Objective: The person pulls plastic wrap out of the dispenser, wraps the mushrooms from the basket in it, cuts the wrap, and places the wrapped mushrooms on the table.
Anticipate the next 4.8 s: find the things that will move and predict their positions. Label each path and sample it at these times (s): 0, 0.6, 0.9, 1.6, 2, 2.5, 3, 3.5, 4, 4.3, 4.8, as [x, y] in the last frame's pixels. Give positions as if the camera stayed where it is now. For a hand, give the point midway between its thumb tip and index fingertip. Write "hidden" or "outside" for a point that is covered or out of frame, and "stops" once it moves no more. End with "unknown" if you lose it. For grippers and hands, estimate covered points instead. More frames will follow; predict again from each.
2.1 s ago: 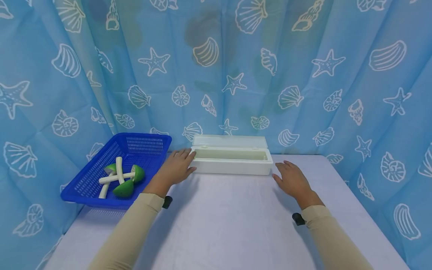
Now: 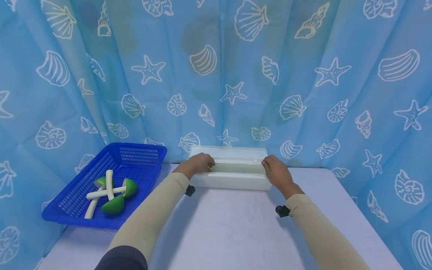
left hand: [216, 166] [231, 164] [235, 168] [225, 168] [216, 169] [217, 170] [225, 170] [226, 167] [225, 168] [223, 169] [211, 166]

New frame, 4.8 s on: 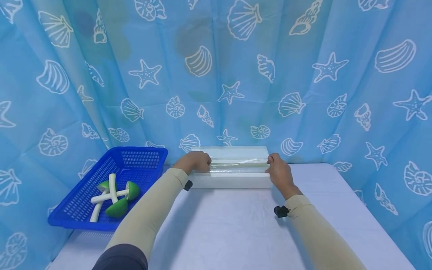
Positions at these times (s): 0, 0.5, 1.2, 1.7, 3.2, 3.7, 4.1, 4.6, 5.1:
clear plastic wrap sheet: [239, 164] [238, 164] [235, 162] [234, 161] [235, 156] [235, 154] [236, 150] [235, 148] [237, 144]
left hand: [212, 166] [208, 165] [202, 162] [203, 157] [203, 145] [203, 145] [200, 139] [199, 138] [198, 134]
right hand: [270, 157] [272, 158] [271, 157] [270, 156] [277, 141] [276, 137] [277, 132] [276, 128] [282, 123]

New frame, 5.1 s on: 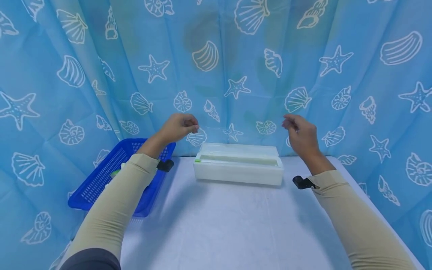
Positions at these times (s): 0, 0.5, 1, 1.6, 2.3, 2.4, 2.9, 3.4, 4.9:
white plastic wrap dispenser: [239, 166] [240, 169] [238, 168] [238, 170] [241, 178] stops
clear plastic wrap sheet: [240, 140] [240, 140] [238, 137] [239, 136] [244, 147] [244, 151] [251, 174] [244, 206] [234, 216]
left hand: [202, 128] [199, 126] [197, 120] [198, 116] [200, 128] [202, 133] [212, 176] [207, 231] [203, 182]
right hand: [286, 119] [286, 114] [289, 108] [293, 104] [295, 110] [297, 114] [311, 138] [291, 211] unknown

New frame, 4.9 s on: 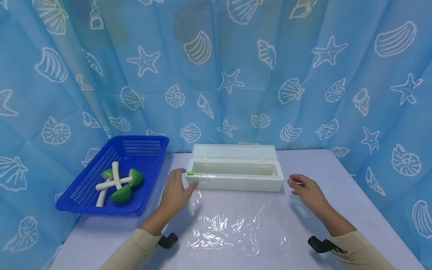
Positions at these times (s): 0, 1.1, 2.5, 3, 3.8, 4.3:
white plastic wrap dispenser: [235, 172] [231, 159] stops
green-capped toy mushroom: [119, 187] [119, 187] [119, 187] [117, 187] [126, 176] [147, 157]
left hand: [198, 177] [197, 159] [133, 149] [126, 170] [129, 172] [148, 156]

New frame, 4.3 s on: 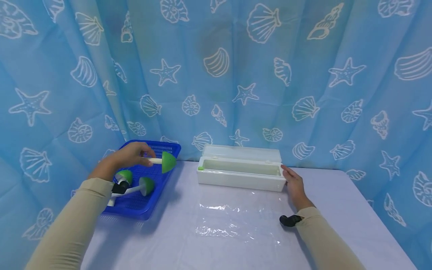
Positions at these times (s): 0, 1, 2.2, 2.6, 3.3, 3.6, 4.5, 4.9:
green-capped toy mushroom: [161, 161] [207, 169] [245, 201] [252, 206] [251, 213] [251, 210] stops
left hand: [161, 160] [204, 168] [240, 198] [248, 204] [247, 210] [247, 207] [207, 232] [207, 222]

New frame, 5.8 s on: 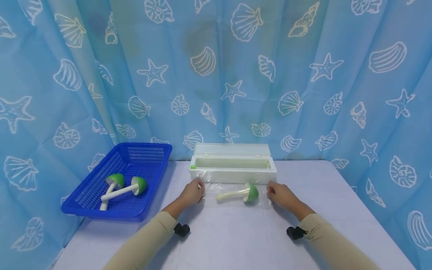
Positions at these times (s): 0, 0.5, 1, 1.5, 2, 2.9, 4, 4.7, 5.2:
clear plastic wrap sheet: [235, 190] [232, 188] [233, 189] [234, 182] [233, 179] [233, 180] [233, 183] [232, 185] [229, 188]
green-capped toy mushroom: [242, 194] [241, 194] [240, 194] [242, 185] [240, 180] [239, 182] [238, 187] [237, 189] [237, 192]
left hand: [208, 186] [211, 196] [212, 196] [212, 187] [213, 178] [219, 176] [219, 183] [216, 187] [209, 192]
right hand: [269, 191] [263, 196] [259, 200] [261, 185] [263, 175] [253, 179] [256, 184] [255, 185] [259, 180]

